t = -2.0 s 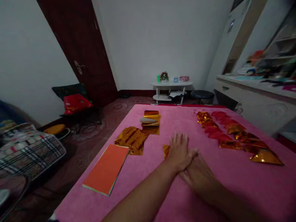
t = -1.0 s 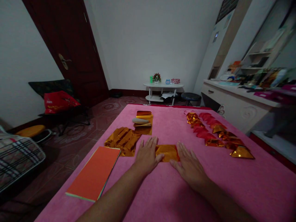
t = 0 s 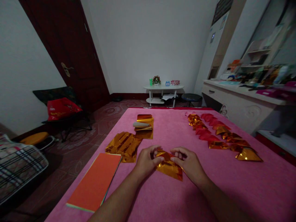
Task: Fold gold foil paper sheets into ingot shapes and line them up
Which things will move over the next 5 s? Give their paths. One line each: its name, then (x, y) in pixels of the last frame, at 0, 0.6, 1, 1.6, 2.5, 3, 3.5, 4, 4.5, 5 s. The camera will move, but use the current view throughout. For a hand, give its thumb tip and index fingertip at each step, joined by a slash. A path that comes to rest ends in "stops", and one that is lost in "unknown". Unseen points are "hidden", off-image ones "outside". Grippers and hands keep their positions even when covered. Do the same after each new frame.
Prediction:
gold foil paper sheet: (169, 165) (168, 155) (158, 155) (171, 157) (165, 148) (166, 149) (164, 147) (166, 146) (167, 151) (168, 151)
left hand: (165, 158)/(163, 148) (163, 152)/(161, 146) (161, 153)/(161, 142) (152, 141)/(163, 146) (160, 147)/(158, 148) (157, 150)/(157, 149) (154, 150)/(159, 149) (161, 155)/(164, 153) (172, 164)/(172, 157) (162, 159)/(168, 154)
right hand: (172, 157)/(170, 152) (175, 150)/(173, 155) (171, 157)/(170, 142) (175, 152)/(179, 159) (178, 148)/(177, 142) (182, 146)/(179, 142) (180, 147)/(181, 138) (168, 154)/(167, 152) (170, 153)/(170, 152) (184, 159)/(173, 158)

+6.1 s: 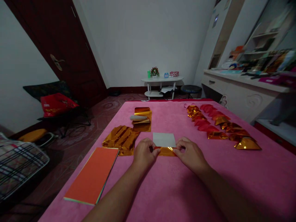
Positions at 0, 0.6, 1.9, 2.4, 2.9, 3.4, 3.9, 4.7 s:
gold foil paper sheet: (165, 144) (165, 143) (166, 144) (164, 143) (164, 142) (164, 143) (164, 141) (167, 152)
left hand: (158, 150)/(155, 151) (164, 156)/(164, 156) (168, 150)/(166, 135) (163, 159)/(167, 155) (165, 156)/(168, 150) (164, 156)/(168, 152) (162, 151)/(165, 152) (157, 143)/(157, 151)
right hand: (176, 149)/(179, 153) (176, 150)/(167, 145) (171, 170)/(170, 150) (174, 159)/(168, 148) (170, 156)/(164, 148) (174, 156)/(167, 146) (173, 152)/(165, 147) (177, 146)/(175, 152)

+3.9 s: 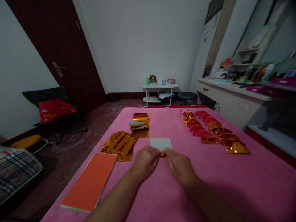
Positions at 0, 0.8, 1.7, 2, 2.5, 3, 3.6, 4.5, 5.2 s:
gold foil paper sheet: (161, 146) (164, 157) (164, 150) (164, 150) (162, 148) (162, 150) (163, 152) (165, 158) (166, 154)
left hand: (159, 156)/(162, 157) (154, 148)/(154, 156) (152, 143)/(150, 138) (158, 151)/(155, 140) (159, 152)/(157, 143) (157, 150)/(158, 148) (161, 157)/(161, 153) (162, 157)/(163, 156) (157, 151)/(160, 152)
right hand: (170, 157)/(163, 152) (173, 151)/(171, 157) (174, 146)/(177, 151) (175, 146)/(178, 152) (172, 152)/(172, 142) (172, 151)/(170, 150) (171, 154)/(170, 153) (171, 152)/(172, 152) (175, 148)/(174, 148)

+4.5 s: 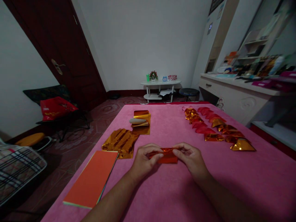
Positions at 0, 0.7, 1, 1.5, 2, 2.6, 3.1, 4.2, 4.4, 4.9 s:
gold foil paper sheet: (167, 155) (168, 151) (168, 152) (168, 154) (167, 157) (167, 157) (169, 167) (163, 166) (167, 166) (167, 164)
left hand: (163, 155)/(164, 154) (159, 149)/(161, 150) (158, 148)/(158, 151) (157, 147)/(154, 144) (162, 152)/(163, 156) (164, 153)/(164, 156) (161, 155)/(157, 160) (160, 157)/(160, 164) (159, 156)/(159, 163) (182, 182)/(171, 158)
right hand: (173, 150)/(174, 149) (177, 145)/(176, 145) (177, 146)/(176, 145) (177, 146)/(176, 147) (175, 148)/(180, 146) (176, 147)/(178, 149) (175, 152)/(179, 152) (170, 169)/(162, 157) (182, 166)/(172, 155) (177, 166)/(173, 156)

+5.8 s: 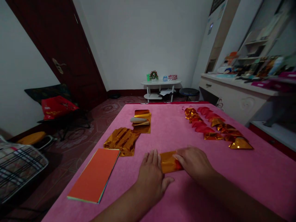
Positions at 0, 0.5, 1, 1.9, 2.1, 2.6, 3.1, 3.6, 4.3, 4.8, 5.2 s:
gold foil paper sheet: (169, 162) (168, 155) (164, 139) (158, 143) (158, 144) (158, 143) (163, 140) (156, 149) (163, 151) (160, 153) (160, 154)
left hand: (174, 178)/(162, 157) (160, 152)/(156, 156) (152, 136)/(155, 147) (151, 140)/(152, 136) (152, 139)/(149, 131) (149, 136)/(146, 129) (158, 141)/(161, 141) (154, 141)/(151, 133) (155, 142)/(153, 135) (154, 141)/(155, 140) (155, 148)/(154, 150)
right hand: (177, 155)/(178, 160) (172, 151)/(175, 151) (174, 139)/(173, 139) (168, 148)/(168, 150) (167, 149)/(167, 151) (168, 147)/(168, 149) (178, 144)/(170, 144) (168, 150)/(168, 133) (170, 141)/(171, 136) (169, 146)/(167, 146) (168, 148)/(168, 153)

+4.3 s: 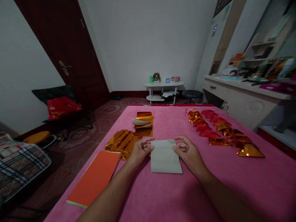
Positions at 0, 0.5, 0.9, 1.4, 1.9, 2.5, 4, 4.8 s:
gold foil paper sheet: (166, 156) (162, 158) (163, 159) (165, 158) (163, 157) (162, 157) (163, 150) (164, 154)
left hand: (157, 146)/(156, 139) (156, 145)/(157, 144) (157, 152)/(156, 154) (155, 156)/(164, 155) (150, 154)/(163, 153) (148, 155)/(161, 151) (159, 154)/(154, 138) (158, 149)/(158, 150)
right hand: (173, 146)/(174, 140) (172, 151)/(169, 151) (171, 152)/(171, 158) (172, 152)/(167, 154) (181, 167)/(166, 158) (176, 178)/(163, 158) (173, 152)/(172, 139) (178, 150)/(171, 145)

